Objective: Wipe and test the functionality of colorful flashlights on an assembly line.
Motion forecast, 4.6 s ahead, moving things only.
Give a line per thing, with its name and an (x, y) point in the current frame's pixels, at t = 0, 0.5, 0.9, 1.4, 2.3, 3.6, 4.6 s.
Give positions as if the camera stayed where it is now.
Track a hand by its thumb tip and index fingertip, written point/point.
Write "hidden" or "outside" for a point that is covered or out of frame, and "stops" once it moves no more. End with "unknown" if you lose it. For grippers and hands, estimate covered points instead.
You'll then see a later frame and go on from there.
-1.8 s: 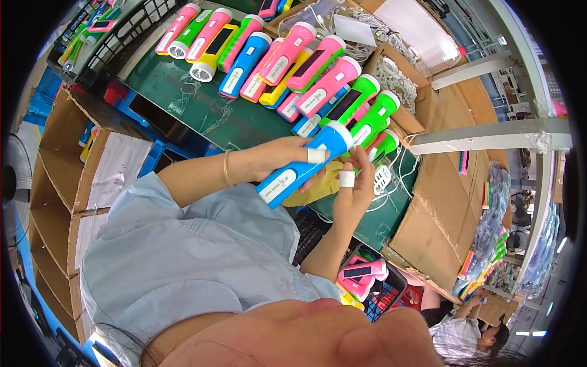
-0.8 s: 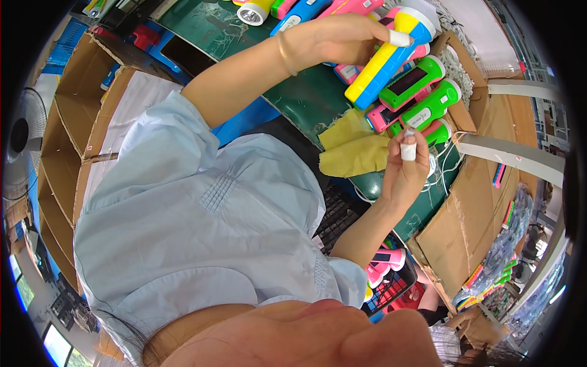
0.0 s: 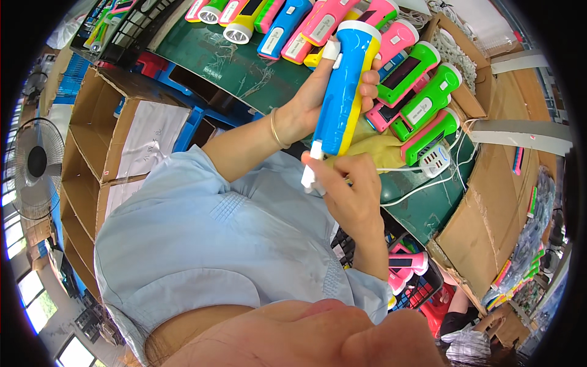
blue and yellow flashlight: (345, 90) (343, 87) (347, 105) (358, 120) (382, 112) (507, 174) (521, 238)
white USB charging cable: (390, 170) (409, 191) (422, 194) (379, 204) (375, 203) (392, 201) (392, 201)
left hand: (323, 36)/(378, 63) (362, 65)/(373, 73) (379, 108)/(374, 90) (379, 133)/(386, 88) (381, 139)/(380, 89) outside (337, 125)/(366, 163)
right hand: (318, 178)/(321, 153) (375, 145)/(368, 137) (386, 154)/(375, 158) (402, 150)/(393, 152) (393, 129)/(393, 134) (506, 202)/(509, 191) (415, 144)/(410, 141)

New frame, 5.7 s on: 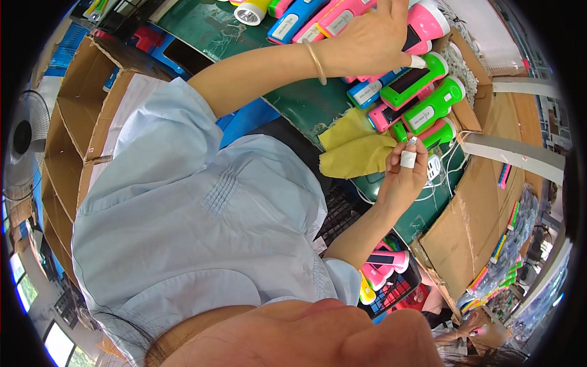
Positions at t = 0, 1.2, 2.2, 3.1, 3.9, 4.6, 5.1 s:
blue and pink flashlight: (404, 41) (395, 98) (381, 151) (300, 68) stops
blue and pink flashlight: hidden (448, 348) (433, 348) (379, 182) (334, 158) (346, 142) (366, 169)
white USB charging cable: (369, 199) (388, 194) (377, 199) stops
left hand: (417, 59)/outside (421, 93)/(425, 103) (393, 177)/(411, 151) (309, 87)/(337, 61) (315, 191)/(310, 169) (327, 128)/(342, 171) (339, 201)/(342, 181)
right hand: (412, 146)/(412, 135) (371, 136)/(388, 136) (432, 363)/outside (435, 186)/(428, 142) (347, 134)/(366, 140) (382, 155)/(356, 133) (399, 171)/(404, 157)

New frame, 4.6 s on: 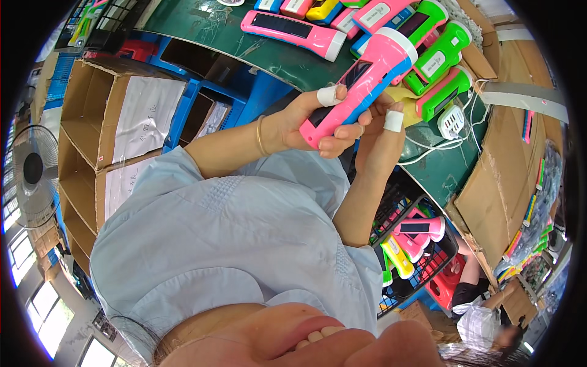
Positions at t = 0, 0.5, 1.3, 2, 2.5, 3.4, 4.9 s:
blue and pink flashlight: (293, 34) (293, 34) (293, 34) (293, 34) (306, 36) (378, 66) (386, 29)
blue and pink flashlight: (360, 90) (389, 127) (350, 121) (528, 190) stops
white USB charging cable: (410, 158) (410, 158) (410, 158) (410, 158) (410, 158) (427, 153) (387, 160)
left hand: (336, 80)/(362, 124) (365, 163)/(365, 142) (334, 153)/(334, 151) (279, 15)/outside (284, 40)/(309, 16) (397, 37)/(405, 63) (411, 11)/(402, 15)
right hand: (402, 104)/(371, 87) (424, 120)/(426, 108) (358, 110)/(368, 99) (472, 168)/(472, 162) (384, 130)/(389, 124) (385, 124)/(387, 117) (409, 102)/(411, 95)

